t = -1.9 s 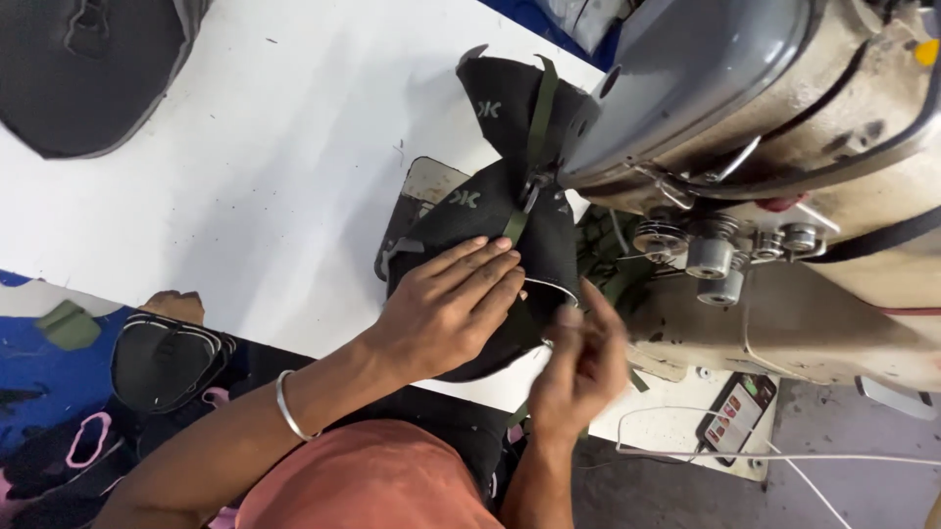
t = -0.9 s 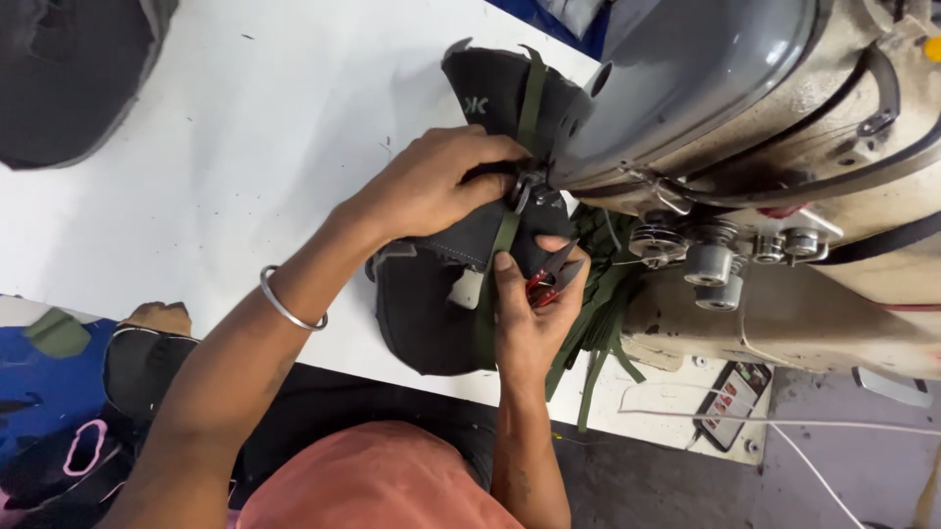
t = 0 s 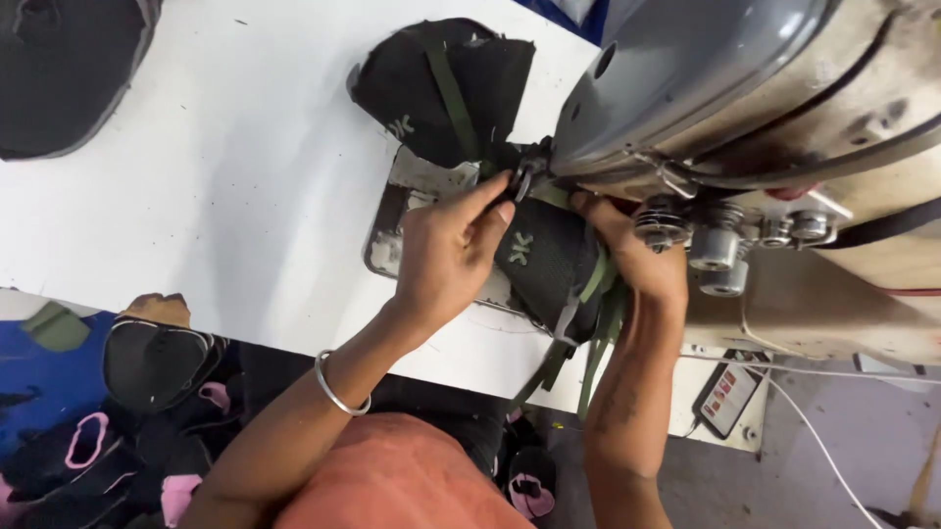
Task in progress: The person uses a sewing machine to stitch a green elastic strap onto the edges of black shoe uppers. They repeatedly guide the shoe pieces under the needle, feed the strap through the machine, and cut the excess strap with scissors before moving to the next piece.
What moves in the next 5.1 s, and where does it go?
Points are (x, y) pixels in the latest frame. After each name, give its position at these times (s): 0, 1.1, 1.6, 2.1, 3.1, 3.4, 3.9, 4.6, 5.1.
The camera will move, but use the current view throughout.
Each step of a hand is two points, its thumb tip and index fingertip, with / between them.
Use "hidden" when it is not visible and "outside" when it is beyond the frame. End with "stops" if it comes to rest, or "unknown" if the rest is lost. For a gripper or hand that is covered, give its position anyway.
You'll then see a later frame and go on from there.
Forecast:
red thread snips: hidden (489, 200) (625, 282) (542, 266) (601, 310) (611, 319) (643, 299) hidden hidden
black shoe upper: (444, 91) (362, 6) hidden hidden hidden hidden hidden hidden hidden
black shoe upper: (547, 262) (577, 260) (564, 222) (526, 127) (490, 145) (510, 135) stops
black shoe upper: (62, 71) (62, 71) (62, 71) (62, 71) (62, 71) (27, 39) (277, 272) (350, 313) (342, 355)
green elastic strap: (556, 195) (597, 203) (558, 204) (523, 205) hidden hidden hidden hidden hidden
left hand: (509, 212)/(507, 179) (434, 90)/(411, 64) (524, 191)/(543, 180) (511, 213)/(522, 170) (455, 193)/(445, 123) (165, 122)/(47, 25) (346, 243)/(304, 224) (322, 207)/(307, 193) (349, 232)/(349, 223)
right hand: (581, 206)/(582, 182) (515, 203)/(486, 248) (607, 279)/(632, 265) (549, 274)/(551, 220) (813, 383)/(831, 374) (611, 315)/(629, 313) (621, 299)/(628, 309) (629, 145)/(649, 135) (634, 118)/(644, 117)

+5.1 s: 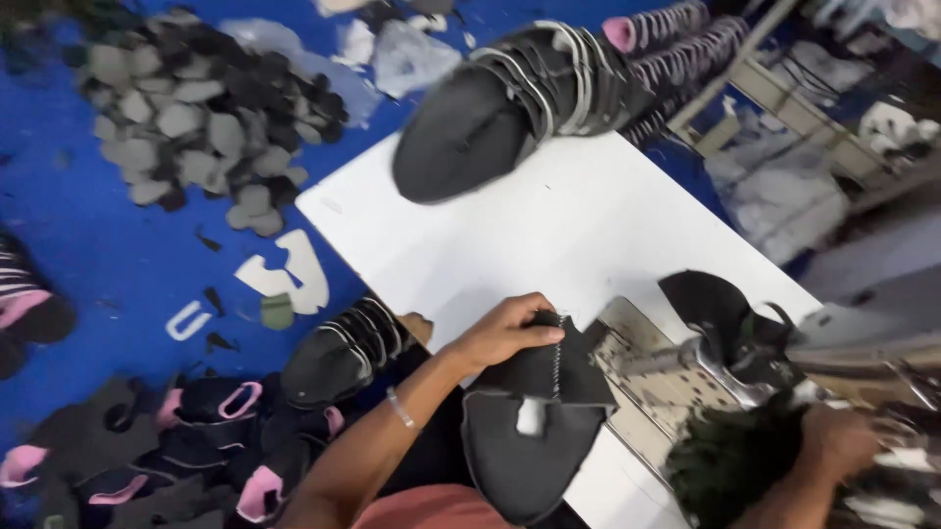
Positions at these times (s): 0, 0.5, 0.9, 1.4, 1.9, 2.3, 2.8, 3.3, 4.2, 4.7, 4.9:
red thread snips: hidden hidden outside outside (693, 512) (697, 521) (699, 508) (763, 451) hidden hidden (686, 500)
black shoe upper: (535, 411) (580, 430) (607, 460) (612, 475) (605, 502) (603, 505) (609, 495) (646, 429) (663, 413) (659, 420) (656, 433)
green elastic strap: hidden hidden (636, 518) (648, 511) (646, 517) (638, 508) (647, 488) (713, 421) (736, 415) (735, 420) (758, 418)
left hand: (562, 333)/(558, 327) (611, 375)/(616, 376) (621, 437)/(657, 414) (658, 446)/(660, 440) (646, 497)/(659, 479) (643, 489)/(641, 469) (651, 462)/(657, 437) (712, 405)/(711, 395) (718, 395)/(721, 381) (713, 401)/(711, 378) (662, 430)/(721, 412)
right hand: (801, 386)/(811, 392) (846, 498)/(848, 497) outside outside (656, 511)/(672, 476) (634, 494)/(643, 494) (643, 474)/(653, 490) (702, 418)/(722, 431) outside outside (660, 466)/(731, 449)

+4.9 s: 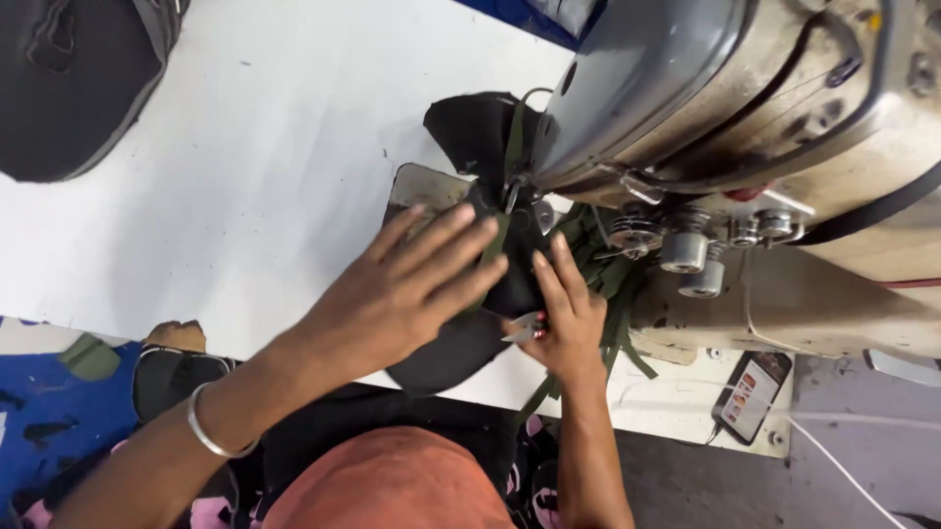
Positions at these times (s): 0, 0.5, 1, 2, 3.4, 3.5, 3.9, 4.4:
red thread snips: (526, 328) (536, 323) (531, 304) (567, 353) hidden hidden hidden (475, 255)
black shoe upper: (482, 132) (482, 132) (482, 132) (482, 132) (482, 132) (482, 132) (482, 132) (323, 58)
black shoe upper: (468, 294) (465, 283) (465, 275) (468, 280) (536, 245) (534, 249) stops
green elastic strap: (516, 135) (516, 135) (516, 135) (516, 135) (516, 135) (516, 135) (516, 135) (432, 186)
green elastic strap: (494, 250) (485, 273) (478, 250) (474, 280) (528, 195) (528, 188) (547, 197) (547, 197)
left hand: (462, 293)/(493, 245) (468, 281)/(487, 265) (482, 279)/(487, 256) (478, 290)/(488, 267) (501, 224)/(493, 188) (501, 217)/(493, 184) (434, 179)/(412, 131) (394, 151)/(394, 118)
right hand: (496, 312)/(538, 258) (531, 297)/(521, 246) (543, 306)/(519, 228) (547, 316)/(572, 289) (559, 207)/(563, 188) (559, 199)/(562, 181) (675, 253)/(671, 241) (498, 209)/(461, 247)

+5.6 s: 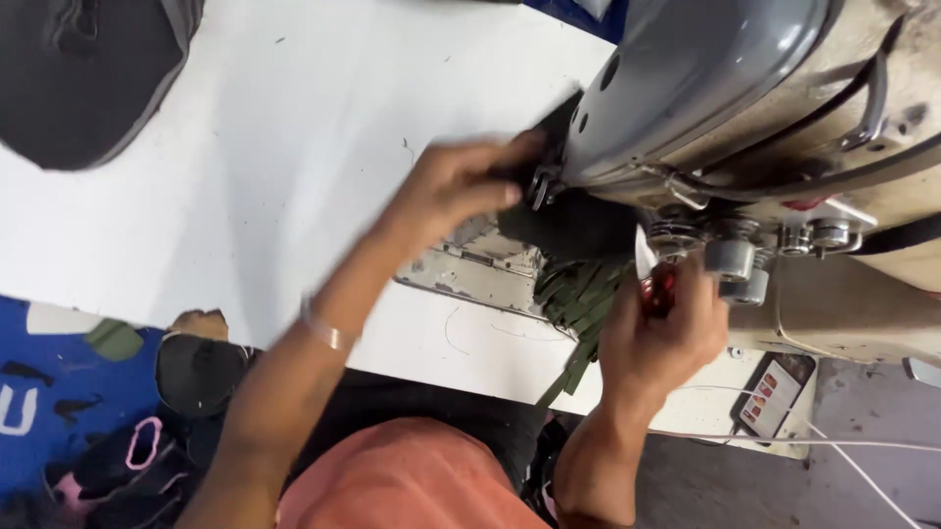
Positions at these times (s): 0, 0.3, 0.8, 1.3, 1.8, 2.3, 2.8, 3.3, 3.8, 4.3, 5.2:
red thread snips: (653, 276) (545, 269) hidden hidden hidden (621, 305) (623, 465) (501, 458) (536, 339) (551, 353) (590, 254)
black shoe upper: (566, 213) (521, 117) (499, 122) (504, 140) stops
black shoe upper: (85, 73) (85, 73) (85, 73) (181, 170) (276, 266) (294, 285) (379, 393) (392, 391) (434, 417) (438, 424) (460, 302)
green elastic strap: (552, 137) (547, 126) (533, 133) hidden hidden hidden hidden hidden hidden (537, 140) (537, 140)
green elastic strap: hidden hidden hidden hidden hidden (574, 349) (568, 360) (426, 387) (448, 427) (454, 423) (491, 298)
left hand: (527, 195)/(552, 163) (516, 218)/(516, 174) (515, 216)/(510, 144) (204, 106)/(161, 67) (359, 302)/(307, 254) (270, 171)/(248, 154) (409, 320)/(430, 285) (413, 316)/(434, 274) (465, 398)/(468, 329) (452, 376)/(460, 334) (505, 242)/(509, 218)
right hand: (623, 278)/(653, 248) (550, 258)/(550, 210) (841, 337)/(874, 322) (761, 323)/(771, 304) (679, 166)/(699, 153) (594, 312)/(585, 299) (555, 458)/(550, 434) (463, 471)/(453, 444) (484, 359)/(488, 349) (489, 357)/(496, 353) (525, 240)/(561, 251)

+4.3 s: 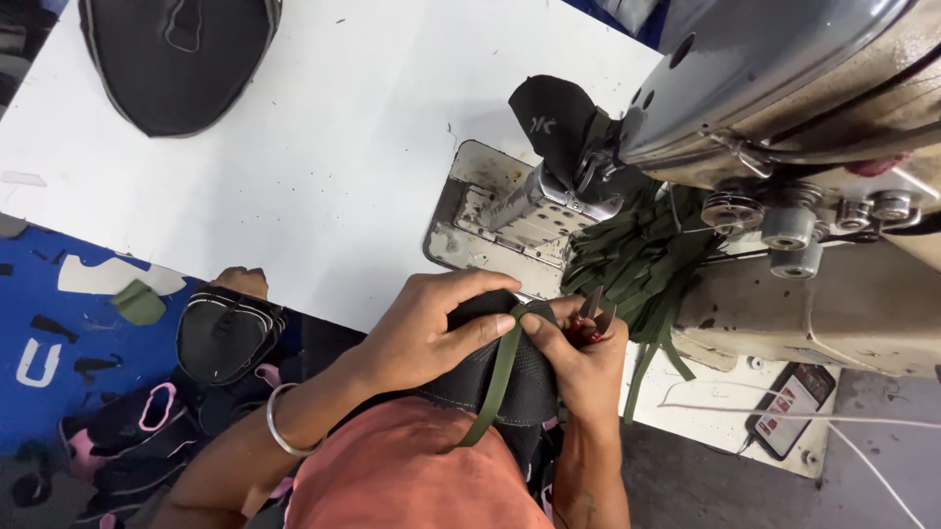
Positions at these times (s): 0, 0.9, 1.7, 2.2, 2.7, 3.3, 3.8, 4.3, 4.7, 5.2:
red thread snips: (591, 322) (638, 228) (615, 268) (601, 291) (590, 279) (601, 275) (600, 257) (615, 278) (695, 227) (665, 300)
black shoe upper: (493, 364) (532, 243) (542, 261) (527, 269) (534, 235) (541, 233) (531, 243) (545, 246) (582, 264) (603, 233)
green elastic strap: (498, 375) (558, 241) (571, 255) (591, 231) (580, 253) (583, 249) (578, 252) (584, 219) (619, 202) (622, 170)
left hand: (508, 323)/(516, 287) (564, 206)/(570, 184) (569, 214)/(562, 190) (573, 236)/(584, 227) (551, 272)/(563, 255) (555, 282)/(567, 265) (557, 275)/(568, 258) (540, 310)/(553, 294) (590, 169)/(599, 140) (574, 172)/(573, 145)
right hand: (531, 321)/(537, 318) (577, 212)/(611, 224) (752, 326)/(832, 315) (592, 273)/(596, 220) (586, 280)/(593, 204) (602, 280)/(607, 198) (605, 268)/(622, 196) (570, 244)/(607, 221) (631, 231)/(669, 210) (647, 186)/(647, 184)

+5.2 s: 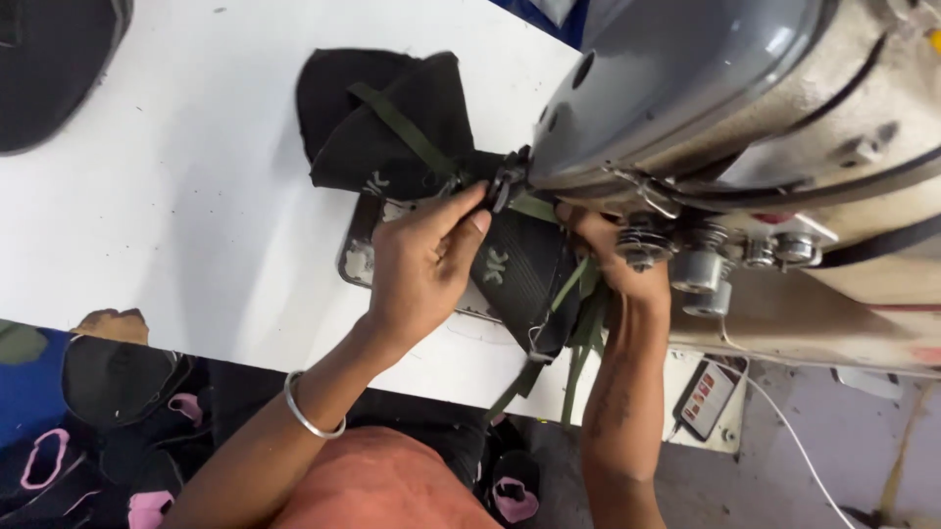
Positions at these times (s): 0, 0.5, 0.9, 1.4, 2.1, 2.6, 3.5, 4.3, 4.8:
red thread snips: (590, 338) (567, 407) (452, 260) (567, 363) (565, 254) hidden hidden (577, 343) (546, 322)
black shoe upper: (385, 125) (376, 137) (258, 24) outside (346, 5) stops
black shoe upper: (526, 267) (535, 269) (535, 269) (535, 269) (475, 152) (471, 136) stops
nested black shoe uppers: (51, 66) (51, 66) (51, 66) (51, 66) (51, 66) (51, 66) (120, 157) (274, 303) (308, 279)
green elastic strap: (404, 129) (405, 144) (418, 179) hidden hidden hidden hidden hidden outside
green elastic strap: (538, 210) (568, 219) (568, 219) (568, 219) (506, 152) (508, 137) (512, 122) stops
green elastic strap: hidden hidden hidden hidden hidden hidden hidden (544, 343) (514, 287)
left hand: (486, 218)/(484, 188) (390, 130)/(352, 80) (390, 161)/(372, 129) (502, 101)/(487, 6) (492, 234)/(494, 186) (482, 221)/(485, 159) (216, 225)/(156, 190) (136, 272)/(128, 287) (279, 210)/(241, 227)
right hand: (569, 214)/(570, 211) (641, 388)/(603, 367) (482, 211)/(438, 257) (514, 341)/(585, 323) (531, 230)/(547, 217) (797, 375)/(854, 374) (570, 265)/(580, 271) (557, 339)/(556, 320) (519, 317)/(513, 315)

